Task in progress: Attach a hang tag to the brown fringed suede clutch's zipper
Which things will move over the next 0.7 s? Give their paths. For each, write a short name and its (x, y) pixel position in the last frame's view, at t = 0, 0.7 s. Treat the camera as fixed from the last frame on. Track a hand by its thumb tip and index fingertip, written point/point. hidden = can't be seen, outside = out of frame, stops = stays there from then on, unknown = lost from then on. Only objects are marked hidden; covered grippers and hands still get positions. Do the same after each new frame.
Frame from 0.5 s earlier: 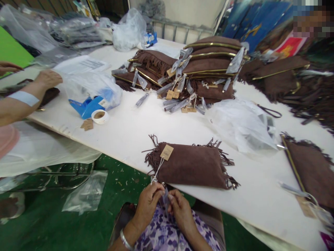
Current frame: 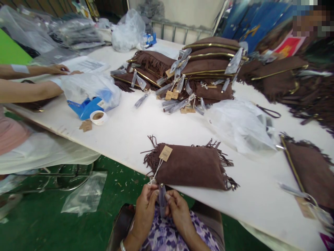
plastic-wrapped zipper tassel: (162, 200) (162, 207)
left hand: (157, 190)/(159, 188) (166, 187)/(168, 188)

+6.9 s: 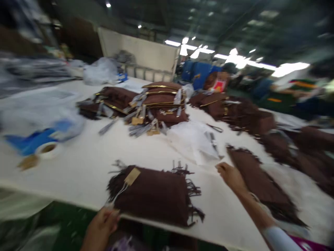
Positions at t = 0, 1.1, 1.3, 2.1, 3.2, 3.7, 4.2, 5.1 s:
left hand: (122, 210)/(119, 221) (109, 227)/(110, 237) (108, 228)/(110, 236) (111, 228)/(112, 239) unknown
right hand: (215, 167)/(215, 169) (118, 234)/(114, 240) (119, 232)/(116, 239) (125, 235)/(117, 238) (124, 235)/(120, 236) (128, 238)/(124, 241) (129, 240)/(125, 242) (131, 242)/(128, 241)

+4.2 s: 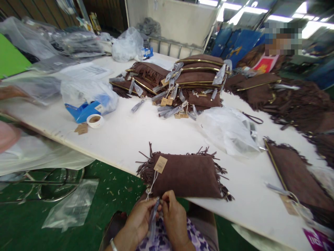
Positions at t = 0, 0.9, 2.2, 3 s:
right hand: (166, 202)/(163, 203) (167, 204)/(164, 203) (169, 209)/(166, 204) (166, 206)/(161, 204)

